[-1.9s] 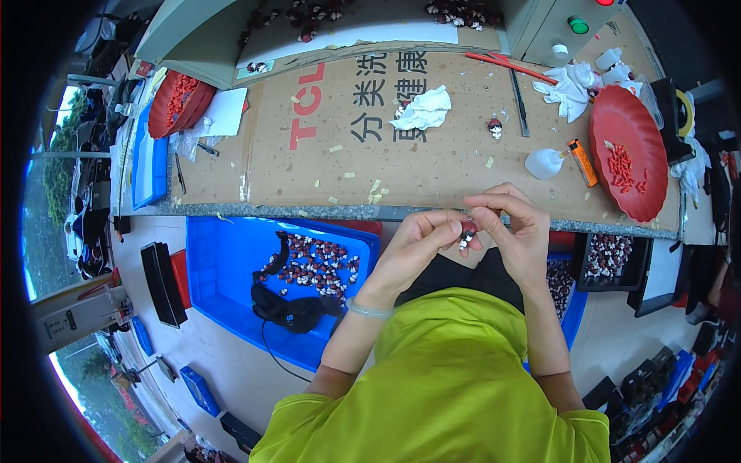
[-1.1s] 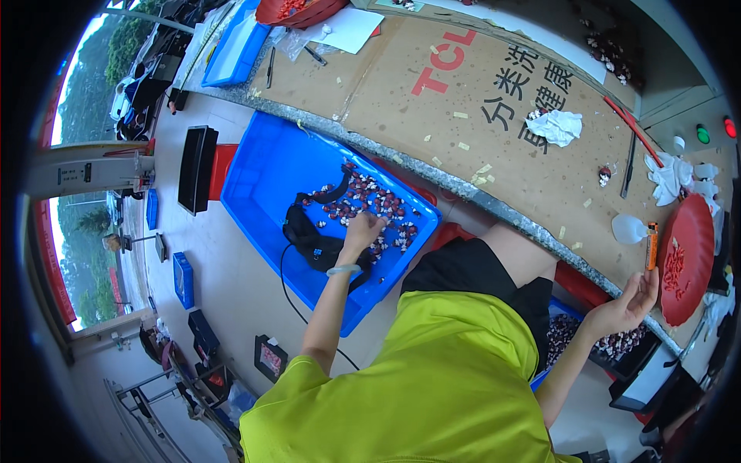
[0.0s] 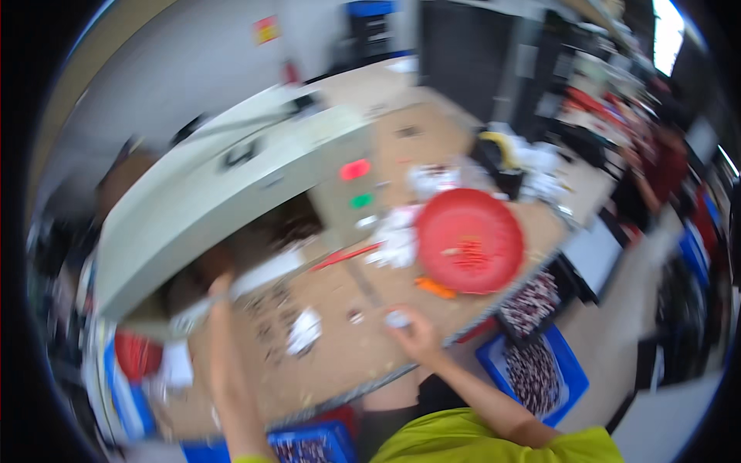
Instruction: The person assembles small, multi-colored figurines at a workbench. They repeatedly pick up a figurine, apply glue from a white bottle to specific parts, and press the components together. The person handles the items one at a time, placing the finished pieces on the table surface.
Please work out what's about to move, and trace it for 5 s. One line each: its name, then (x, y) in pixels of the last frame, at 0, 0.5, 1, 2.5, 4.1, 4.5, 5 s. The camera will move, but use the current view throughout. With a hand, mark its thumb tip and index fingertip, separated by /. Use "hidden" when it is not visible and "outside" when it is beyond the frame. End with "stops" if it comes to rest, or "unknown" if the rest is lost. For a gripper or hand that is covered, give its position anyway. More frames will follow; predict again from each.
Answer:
white glue bottle: (397, 318) (402, 323) (398, 330) (399, 352) stops
maroon and white figurine: hidden (323, 345) (342, 346) (357, 351) stops
left hand: (224, 250)/(220, 241) (315, 348)/(313, 333) (346, 351)/(333, 334) (359, 357)/(354, 343) stops
right hand: (393, 327)/(394, 311) (390, 332)/(393, 309) (389, 338)/(390, 308) (399, 358)/(400, 336) (400, 361)/(395, 341) stops

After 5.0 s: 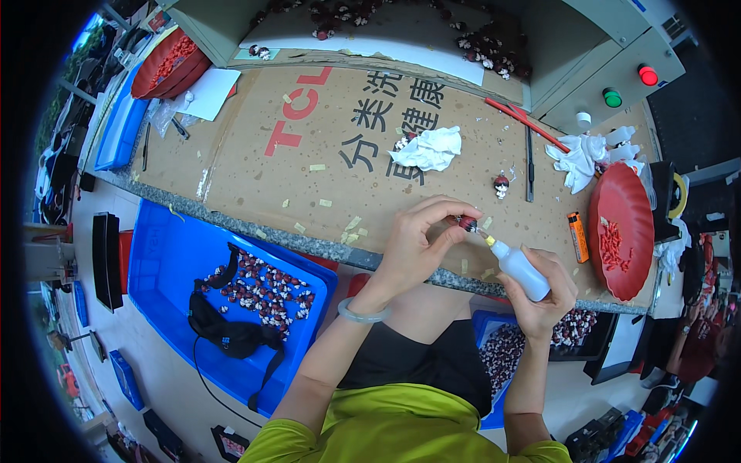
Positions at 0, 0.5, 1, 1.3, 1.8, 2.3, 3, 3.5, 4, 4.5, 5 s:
white glue bottle: (522, 272) (523, 271) (537, 229) stops
maroon and white figurine: (468, 223) (468, 224) (468, 233) (467, 239) (467, 240) (471, 239) (475, 238) (466, 241) (471, 235) (469, 236) (464, 233)
left hand: (459, 232)/(476, 214) (462, 233)/(476, 214) (463, 241)/(472, 225) (462, 247)/(469, 231) (460, 248)/(469, 232) (461, 241)/(477, 226) (477, 254)/(476, 224) (468, 247)/(469, 233) (470, 246)/(474, 227) (468, 242)/(473, 232) (466, 235)/(470, 227)
right hand: (500, 275)/(526, 249) (502, 275)/(527, 248) (524, 235)/(540, 211) (518, 232)/(534, 209) (542, 265)/(584, 257) (480, 248)/(480, 229) (482, 247)/(491, 234) (473, 250)/(479, 238) (474, 247)/(480, 236) (474, 249)/(479, 239) (473, 245)/(482, 232)

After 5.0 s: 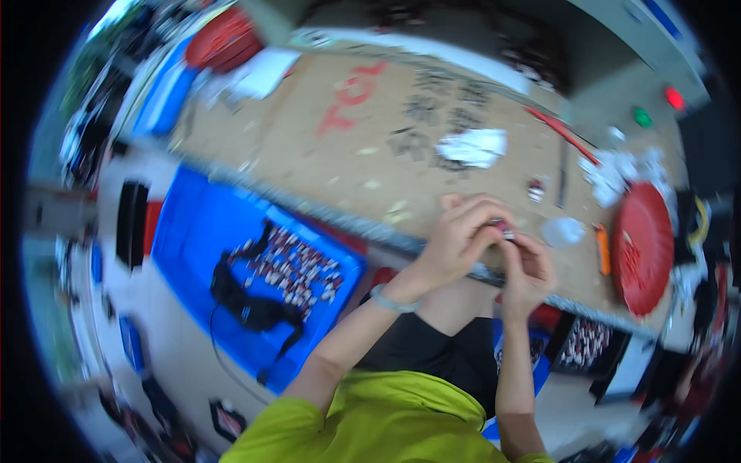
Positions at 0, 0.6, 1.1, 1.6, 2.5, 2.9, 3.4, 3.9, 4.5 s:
white glue bottle: (563, 231) (563, 231) (562, 235) (563, 235) (552, 255) (545, 265) (537, 267) stops
maroon and white figurine: (502, 228) hidden hidden (237, 227) stops
left hand: (502, 232)/(507, 225) (231, 223)/(231, 229) (390, 30)/(392, 17) (443, 9)/(448, 2) (501, 217)/(514, 200) (500, 211)/(511, 198) (499, 215)/(510, 200) (499, 214)/(511, 201) (495, 214)/(512, 207)
right hand: (505, 245)/(516, 233) (531, 260)/(547, 246) (547, 241)/(570, 219) (546, 240)/(560, 225) (537, 259)/(561, 243) (524, 268)/(553, 252) stops

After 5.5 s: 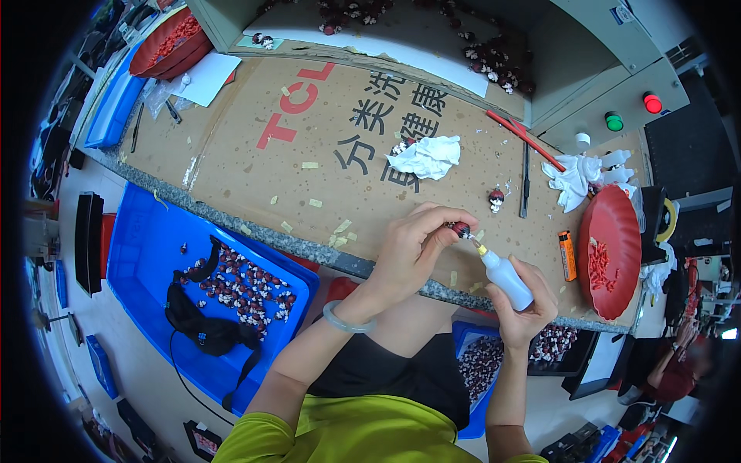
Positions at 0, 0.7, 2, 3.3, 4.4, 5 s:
white glue bottle: (507, 280) (508, 278) (534, 244) stops
maroon and white figurine: (461, 230) (462, 231) (473, 249) (464, 257) (456, 259) (453, 256)
left hand: (451, 231)/(467, 221) (455, 231)/(469, 220) (476, 278)/(482, 223) (455, 267)/(473, 238) (464, 270)/(464, 258) (460, 268)/(463, 259)
right hand: (488, 286)/(513, 259) (492, 287)/(516, 257) (461, 261)/(475, 236) (458, 266)/(470, 249) (473, 264)/(461, 233) (464, 261)/(458, 232)

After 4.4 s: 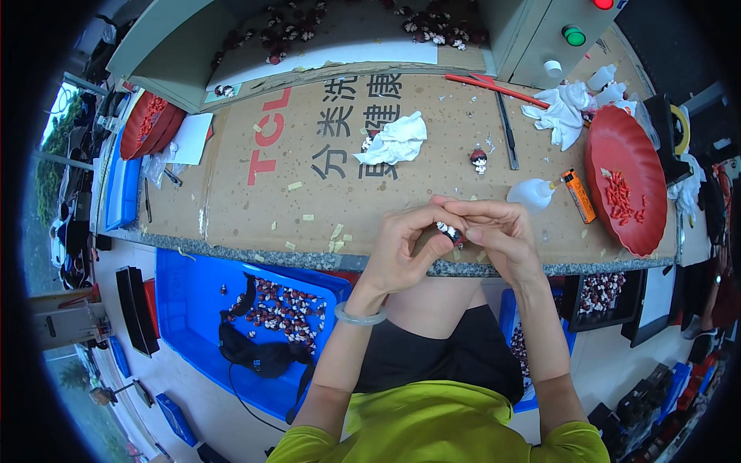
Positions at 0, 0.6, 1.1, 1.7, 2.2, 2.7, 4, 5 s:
crumpled white tissue: (395, 140) (395, 140) (395, 140) (395, 140) (395, 140) (390, 143) (410, 228) (411, 211)
maroon and white figurine: (449, 233) (446, 231) (441, 229) (440, 231) (429, 232) (330, 242) (382, 230) (386, 231)
left hand: (455, 242)/(460, 229) (454, 241)/(458, 231) (452, 241)/(454, 228) (448, 241)/(455, 226) (441, 246)/(445, 230) (334, 248)/(348, 232) (394, 236)/(394, 224) (388, 236)/(397, 220)
right hand: (468, 233)/(449, 205) (458, 233)/(444, 206) (453, 227)/(440, 203) (452, 226)/(440, 208) (447, 235)/(434, 207) (397, 165)/(390, 142) (404, 232)/(400, 222) (410, 210)/(402, 198)

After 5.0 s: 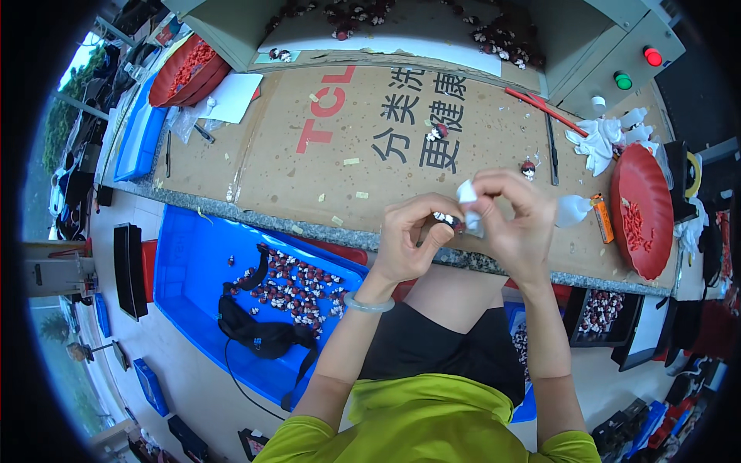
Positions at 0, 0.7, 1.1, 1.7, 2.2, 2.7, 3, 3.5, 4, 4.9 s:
crumpled white tissue: (469, 206) (458, 152) stops
maroon and white figurine: (448, 220) (434, 218) (436, 219) (450, 214) (463, 218) (470, 226) (470, 225) (462, 229) (322, 263) hidden
left hand: (453, 225)/(456, 212) (438, 226)/(449, 211) (439, 230)/(450, 213) (456, 223)/(455, 197) (470, 228)/(465, 204) (477, 241)/(477, 214) (476, 239)/(477, 212) (465, 231)/(465, 221) (334, 255)/(329, 252) (489, 32)/(484, 28)
right hand: (474, 204)/(472, 192) (313, 383)/outside unknown

